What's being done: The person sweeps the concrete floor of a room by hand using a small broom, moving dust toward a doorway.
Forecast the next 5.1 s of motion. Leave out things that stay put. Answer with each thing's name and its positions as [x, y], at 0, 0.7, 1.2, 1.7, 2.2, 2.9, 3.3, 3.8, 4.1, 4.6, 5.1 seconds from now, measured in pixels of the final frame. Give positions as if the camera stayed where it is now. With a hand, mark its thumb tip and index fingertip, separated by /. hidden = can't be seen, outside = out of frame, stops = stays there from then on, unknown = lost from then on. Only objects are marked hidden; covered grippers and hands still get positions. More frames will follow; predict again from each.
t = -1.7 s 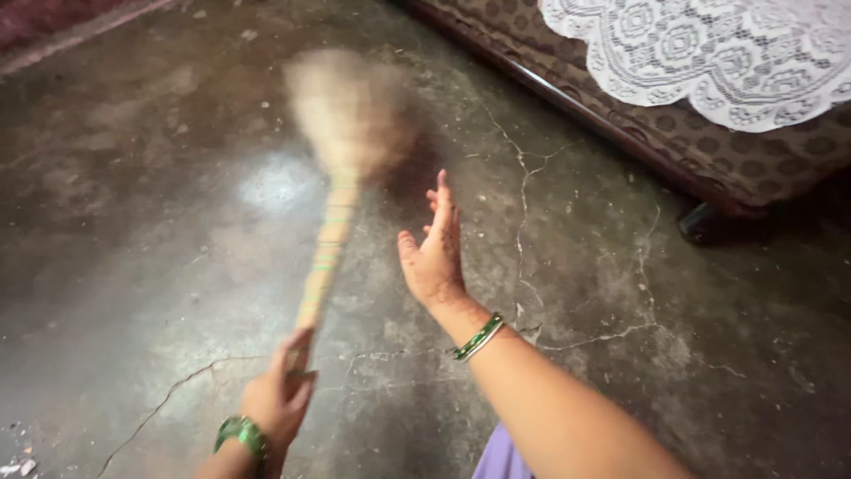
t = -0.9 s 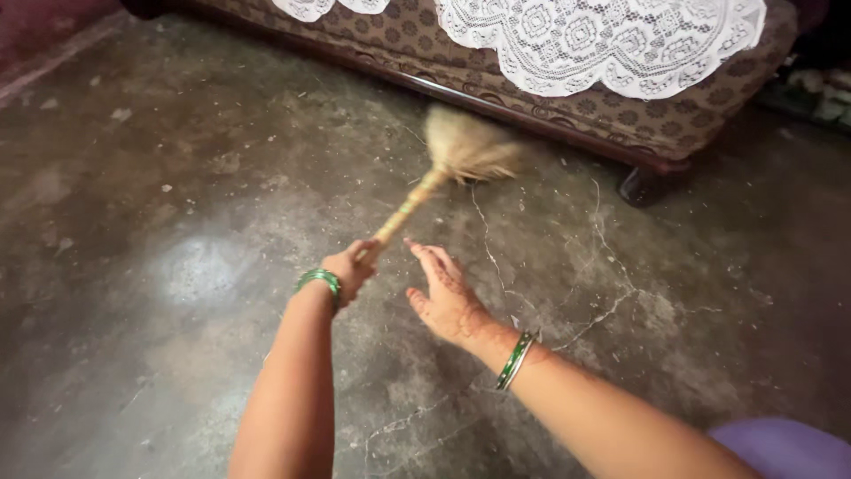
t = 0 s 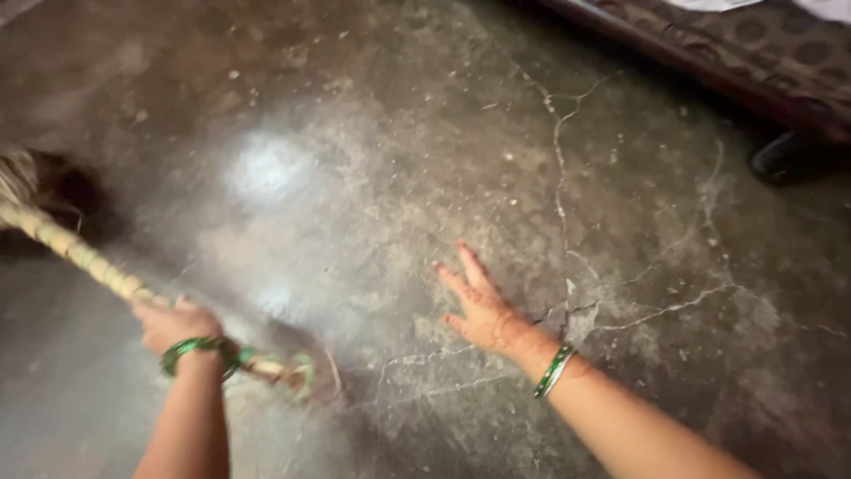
small straw hand broom: [73, 250] [257, 162] [95, 261] [275, 149] [200, 284] [224, 351] outside outside outside [27, 200] outside
left hand: [189, 299]/[141, 298] [278, 237]/[256, 214] [177, 281]/[143, 266] [294, 213]/[265, 178] [241, 349]/[201, 329] outside outside outside outside [145, 369]/[138, 344] outside
right hand: [445, 319]/[436, 265] [449, 321]/[445, 276] [469, 317]/[468, 276] [446, 306]/[445, 264] [443, 302]/[442, 266] outside outside unknown

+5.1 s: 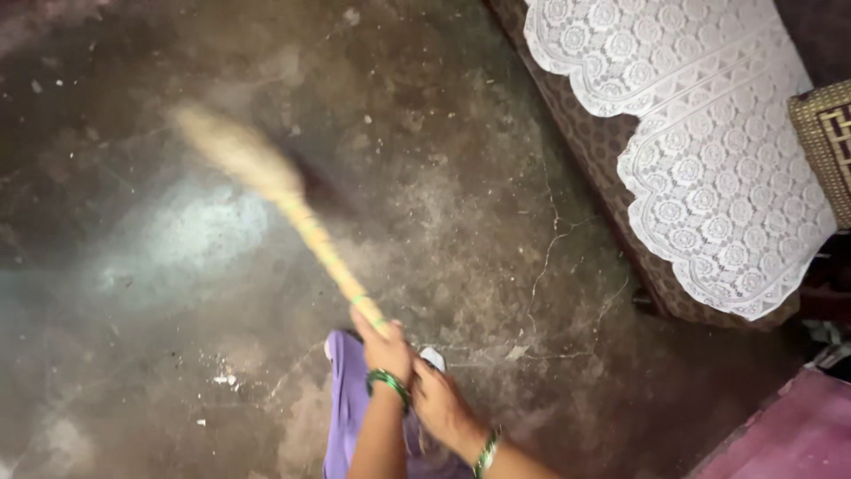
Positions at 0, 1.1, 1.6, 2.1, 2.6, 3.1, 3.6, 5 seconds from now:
small straw hand broom: [303, 222] [168, 176] [468, 154] [469, 67] [261, 56] outside [454, 74] [1, 38]
left hand: [394, 326]/[352, 309] [267, 238]/[235, 232] [430, 238]/[426, 210] [455, 122]/[446, 108] [314, 129]/[289, 129] [330, 88]/[292, 91] [435, 131]/[427, 115] [140, 78]/[114, 92]
right hand: [410, 377]/[399, 351] [273, 261]/[268, 258] [418, 232]/[415, 228] [430, 97]/[416, 109] [316, 149]/[306, 128] [350, 134]/[339, 111] [402, 134]/[391, 137] [121, 32]/[120, 43]

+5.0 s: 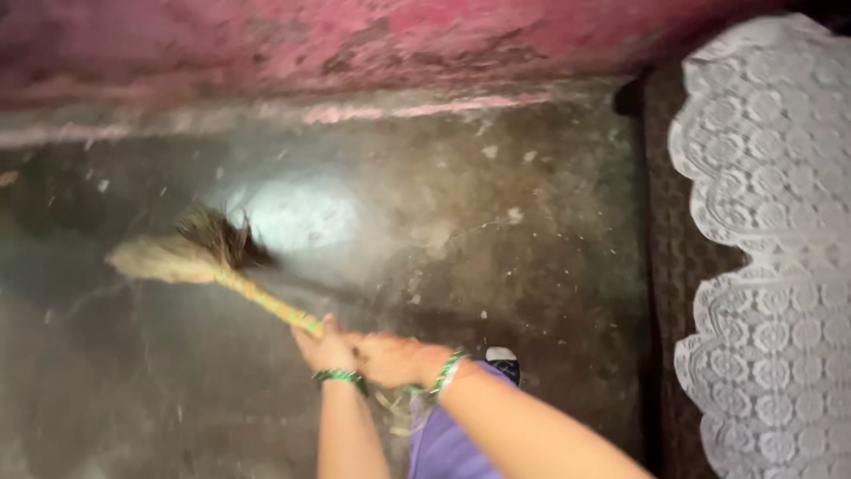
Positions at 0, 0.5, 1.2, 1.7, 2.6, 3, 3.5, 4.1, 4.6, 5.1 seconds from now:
small straw hand broom: [246, 289] [511, 273] [293, 405] [419, 398] outside outside outside outside outside [204, 462]
left hand: [332, 319]/[303, 316] [538, 360]/[504, 331] [370, 416]/[334, 414] [460, 469]/[432, 437] outside outside [334, 478]/outside outside [385, 465]/[383, 474] [276, 398]/[265, 412]
right hand: [353, 366]/[341, 341] [527, 418]/[531, 384] outside/[374, 463] outside outside outside outside outside outside/[364, 464] [291, 437]/[278, 389]

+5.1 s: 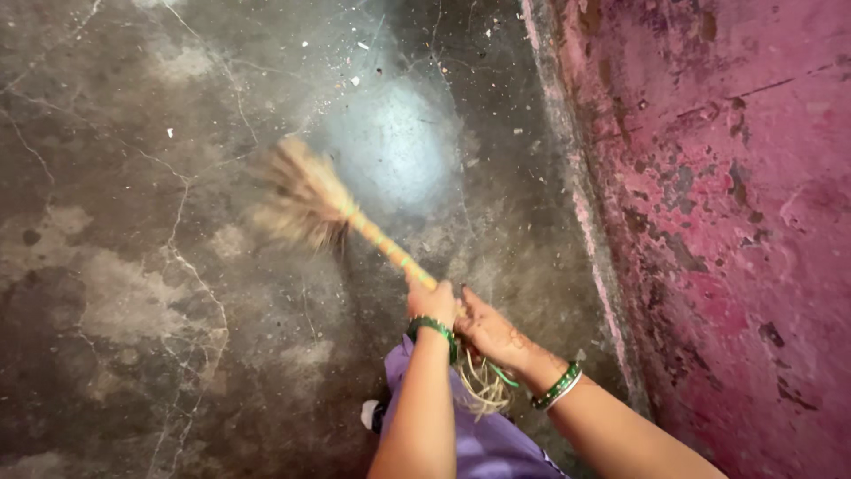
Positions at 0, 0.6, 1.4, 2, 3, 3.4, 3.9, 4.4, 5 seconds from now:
small straw hand broom: [367, 230] [183, 294] [160, 278] outside [52, 210] outside outside [117, 47] outside
left hand: [444, 284]/[409, 267] [350, 380]/[309, 376] [244, 343]/[220, 324] [130, 448]/[108, 452] [132, 311]/[117, 286] [48, 370]/[27, 372] [53, 230]/[43, 229] [110, 163]/[108, 136] outside
right hand: [447, 323]/[459, 287] [365, 439]/[350, 377] [230, 394]/[246, 363] outside/[167, 453] [95, 365]/[133, 332] [23, 429]/[39, 393] [8, 255]/[46, 241] [121, 214]/[164, 197] outside

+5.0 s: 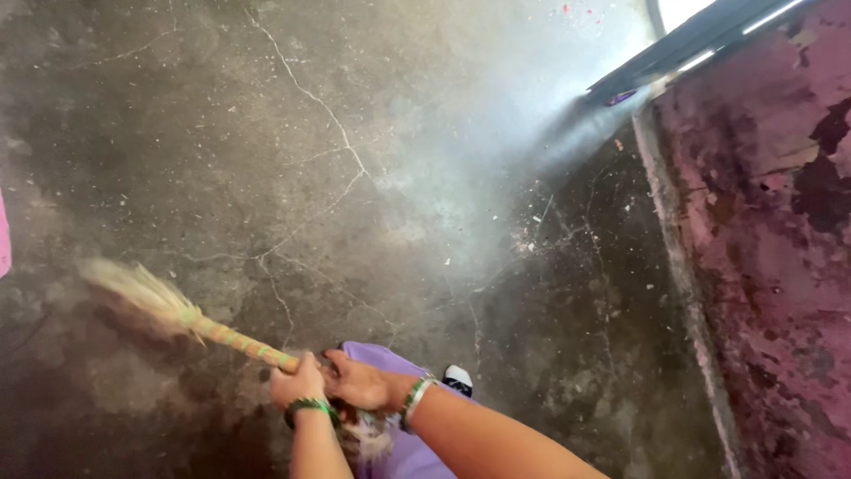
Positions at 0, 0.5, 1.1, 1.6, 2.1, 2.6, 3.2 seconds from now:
small straw hand broom: [223, 335] [322, 223] [403, 166] [233, 188] [421, 103] [466, 57] [298, 55]
left hand: [311, 353]/[292, 362] [365, 312]/[350, 299] [391, 294]/[370, 258] [294, 230]/[281, 236] [427, 189]/[408, 170] [436, 158]/[424, 136] [348, 113]/[326, 127]
right hand: [325, 389]/[331, 356] [361, 340]/[371, 327] [360, 338]/[390, 310] [294, 238]/[297, 237] [425, 191]/[422, 191] [408, 185]/[425, 187] [356, 86]/[358, 100]

